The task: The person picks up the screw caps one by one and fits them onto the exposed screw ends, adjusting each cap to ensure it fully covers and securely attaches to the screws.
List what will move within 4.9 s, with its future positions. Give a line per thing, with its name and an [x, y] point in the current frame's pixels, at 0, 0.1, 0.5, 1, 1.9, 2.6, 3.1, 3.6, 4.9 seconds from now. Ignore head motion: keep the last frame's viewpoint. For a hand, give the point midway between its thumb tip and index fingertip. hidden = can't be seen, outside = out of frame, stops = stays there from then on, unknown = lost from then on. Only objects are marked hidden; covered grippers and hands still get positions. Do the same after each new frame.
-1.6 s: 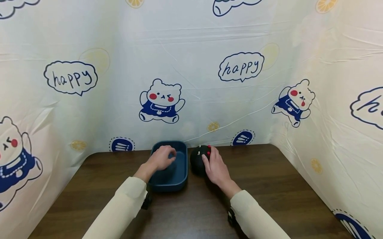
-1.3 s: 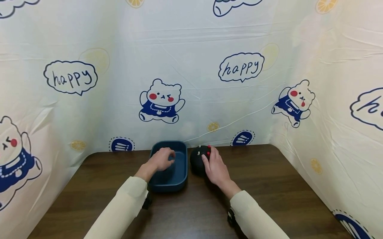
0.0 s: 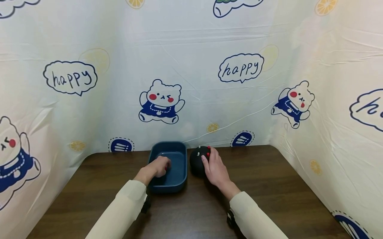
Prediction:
red screw cap: hidden hidden hidden hidden hidden hidden [178, 166] [181, 160] [189, 151]
left hand: [162, 170] [161, 171] [163, 171] [164, 170] [165, 172] [170, 168] [173, 164] [175, 158] [182, 149]

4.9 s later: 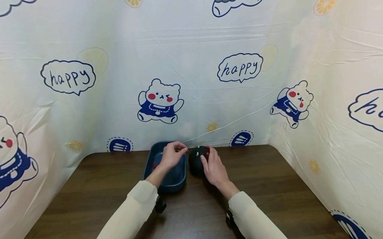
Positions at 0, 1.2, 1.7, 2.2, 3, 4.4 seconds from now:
red screw cap: [188, 151] [197, 146] [198, 145] [199, 144] hidden [198, 145]
left hand: [181, 149] [190, 144] [192, 143] [193, 143] [193, 146] [181, 151]

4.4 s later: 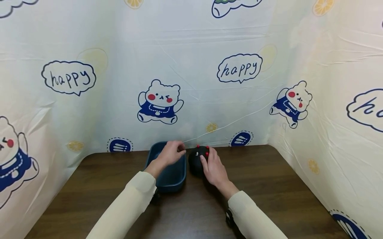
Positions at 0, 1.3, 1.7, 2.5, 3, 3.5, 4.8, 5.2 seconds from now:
left hand: [181, 151] [157, 162] [155, 166] [155, 166] [154, 165] [157, 166] [165, 165] [167, 167]

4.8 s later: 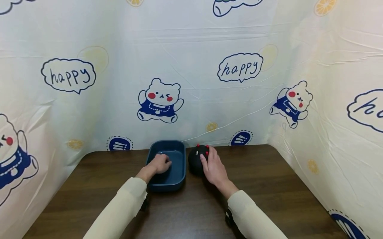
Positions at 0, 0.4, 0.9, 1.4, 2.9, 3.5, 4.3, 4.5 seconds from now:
red screw cap: hidden [172, 170] [178, 173] [178, 174] [180, 162] [185, 154] [195, 149] [197, 149]
left hand: [165, 164] [167, 166] [172, 171] [173, 173] [176, 158] [180, 151] [190, 146] [191, 146]

